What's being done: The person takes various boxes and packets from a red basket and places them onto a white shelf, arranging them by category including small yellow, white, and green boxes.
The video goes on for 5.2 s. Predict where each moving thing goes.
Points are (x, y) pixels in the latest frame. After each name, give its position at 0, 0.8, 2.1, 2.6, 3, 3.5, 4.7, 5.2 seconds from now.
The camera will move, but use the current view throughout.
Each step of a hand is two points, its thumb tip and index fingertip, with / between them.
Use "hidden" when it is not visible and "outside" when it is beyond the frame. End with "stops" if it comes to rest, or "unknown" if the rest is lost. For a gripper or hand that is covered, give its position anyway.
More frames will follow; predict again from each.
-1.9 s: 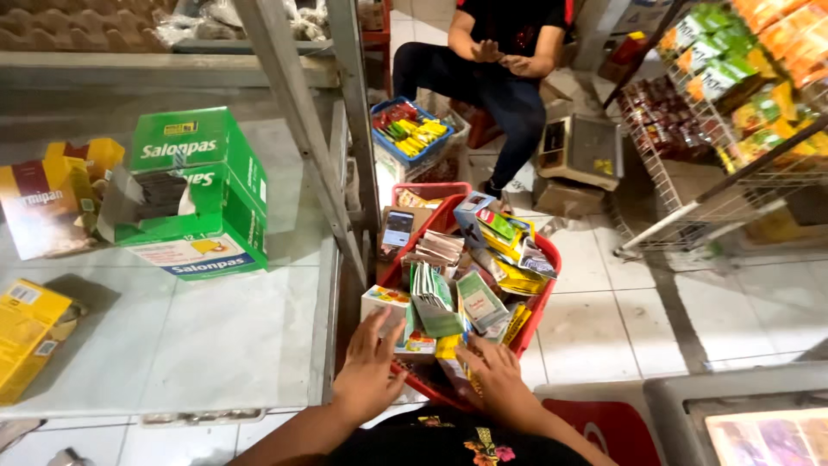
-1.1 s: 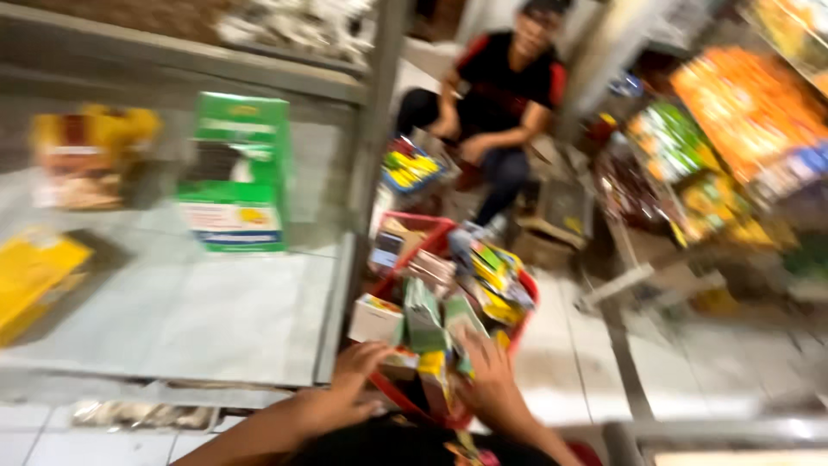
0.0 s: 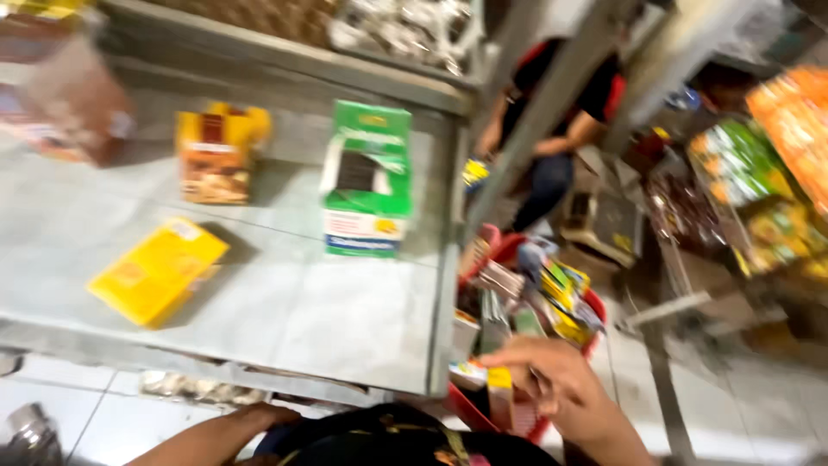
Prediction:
green Salonpas box: (367, 179) (367, 179) (372, 195) (337, 172) stops
open yellow-brown Fermipan box: (219, 154) (219, 154) (219, 154) (219, 154) (219, 154) (219, 154) (193, 149) (187, 145)
brown and white Nutrijell box: (67, 104) (67, 104) (67, 104) (67, 104) (67, 104) outside outside outside
yellow Satelit sachet box: hidden (37, 9) (37, 9) (37, 9) (37, 9) outside outside outside
left hand: (271, 463)/(298, 417) (25, 166)/(73, 127) (348, 179)/(362, 161) (214, 221)/(238, 156) outside (27, 36)/(30, 28) outside outside
right hand: (554, 414)/(487, 359) (363, 269)/(422, 176) (355, 255)/(412, 177) (381, 294)/(419, 251) (106, 205)/(148, 136) outside (144, 146)/(230, 92) (143, 134)/(197, 84)

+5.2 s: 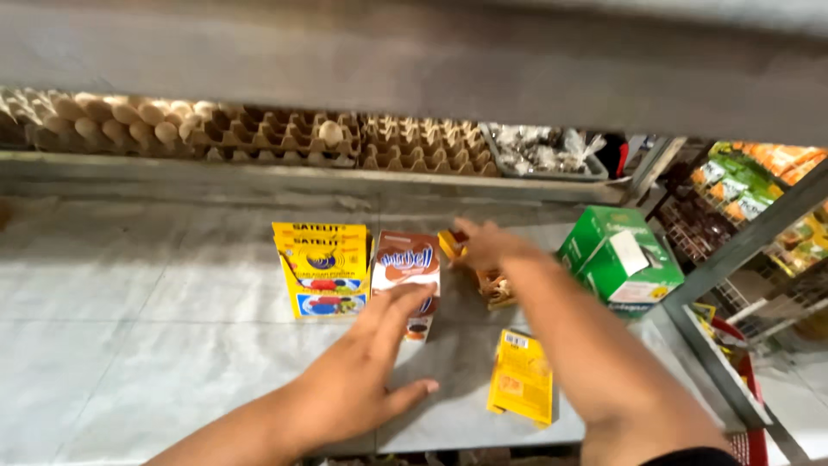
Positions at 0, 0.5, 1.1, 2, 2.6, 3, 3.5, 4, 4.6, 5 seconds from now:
open yellow-brown Fermipan box: (476, 265) (508, 262) (503, 254) (499, 245) (492, 244) (493, 241) (505, 248) stops
yellow Fermipan box with barcode: (521, 377) (521, 377) (521, 377) (521, 377) (521, 377) (521, 377) (513, 382) (511, 288) (509, 277) (513, 277)
brown and white Nutrijell box: (406, 278) (414, 281) (405, 278) (458, 259) (446, 261) (447, 258) (454, 278) (454, 280) stops
left hand: (429, 388)/(425, 291) (417, 403)/(419, 312) (417, 323)/(436, 267) (462, 275)/(476, 203) (440, 279)/(465, 205) (439, 272)/(465, 203) (496, 281)/(493, 205) (525, 236)/(499, 231) (518, 274)/(504, 226) (509, 277)/(505, 222)
right hand: (451, 268)/(459, 218) (482, 263)/(518, 224) (517, 269)/(513, 231) (511, 266)/(496, 210) (501, 261)/(498, 209) (496, 261)/(506, 189) (557, 432)/(521, 360) (545, 269)/(542, 273) (519, 296)/(534, 268) (516, 295)/(532, 264)

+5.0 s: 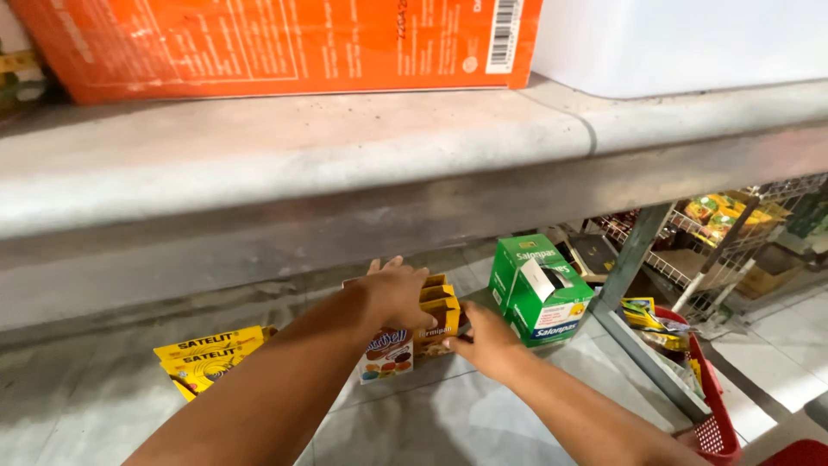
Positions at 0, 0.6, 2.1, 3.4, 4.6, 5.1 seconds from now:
yellow Fermipan box with barcode: (437, 326) (417, 323) stops
brown and white Nutrijell box: (386, 343) (374, 306) (340, 335) (352, 329) stops
yellow Satelit sachet box: (210, 361) (210, 361) (264, 309) (270, 300) stops
left hand: (433, 327)/(423, 273) (412, 431)/(420, 328) (268, 348)/(258, 303) outside/(493, 445) (626, 442)/(660, 439) (565, 427)/(584, 419)
right hand: (447, 342)/(457, 308) (460, 361)/(477, 301) (339, 370)/(314, 273) (797, 409)/(776, 397) (639, 412)/(664, 389) (636, 385)/(640, 356)

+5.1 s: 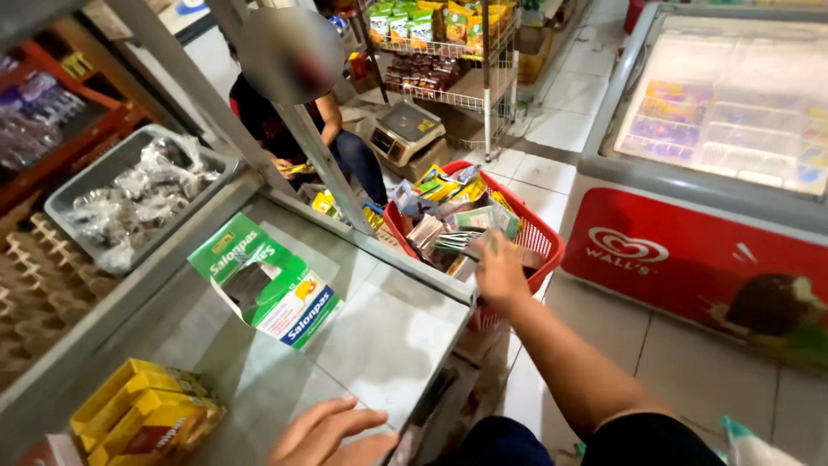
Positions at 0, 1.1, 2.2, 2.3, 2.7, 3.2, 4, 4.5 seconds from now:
green Nutrijell sachet box: (463, 243) (437, 297) outside outside outside outside hidden hidden
left hand: (372, 458)/(385, 437) (514, 338)/(398, 275) outside outside outside outside (412, 434)/(392, 385) (490, 362)/(482, 330)
right hand: (485, 271)/(473, 244) (482, 295)/(491, 271) outside outside outside outside (525, 237)/(490, 202) (529, 218)/(521, 200)

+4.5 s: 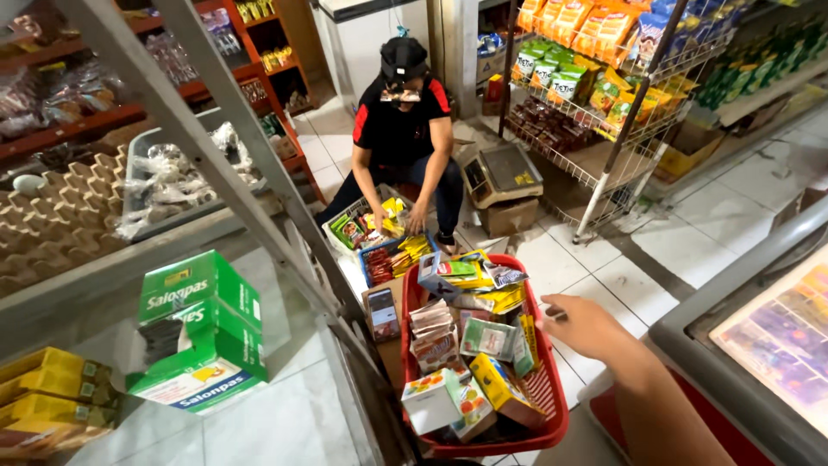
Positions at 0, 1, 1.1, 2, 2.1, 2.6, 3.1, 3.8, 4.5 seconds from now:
red plastic shopping basket: (479, 356) (405, 345) (403, 341) outside outside outside outside outside outside
left hand: outside/(423, 424) (417, 454)/(416, 458) (403, 452)/outside outside outside outside outside unknown
right hand: (541, 323)/(543, 297) (383, 264)/(390, 263) (387, 258)/(395, 262) (388, 400)/(374, 399) (388, 433)/(369, 427) outside outside outside outside

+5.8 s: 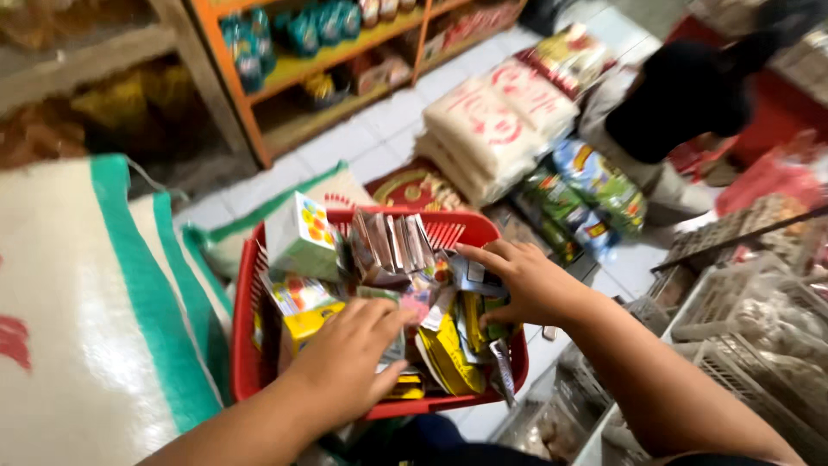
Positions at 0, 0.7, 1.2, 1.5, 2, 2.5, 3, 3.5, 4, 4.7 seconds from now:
light blue box of green and yellow sachets: (479, 298) (458, 287) (446, 277) (444, 280) (424, 279) (418, 269) (400, 274) (347, 260) (340, 247) (327, 217)
left hand: (403, 371)/(409, 314) (460, 324)/(449, 282) (457, 312)/(434, 281) (457, 307)/(438, 277) (466, 306)/(427, 279) (466, 297)/(426, 281) (457, 294)/(412, 276) (406, 286)/(355, 274) (368, 239)/(321, 239) (437, 291)/(368, 329)
right hand: (491, 324)/(456, 247) (493, 284)/(442, 212) (465, 274)/(432, 205) (477, 270)/(445, 208) (474, 261)/(430, 219) (469, 251)/(426, 211) (454, 263)/(414, 212) (410, 244)/(375, 203) (401, 224)/(369, 199) (434, 186)/(395, 212)

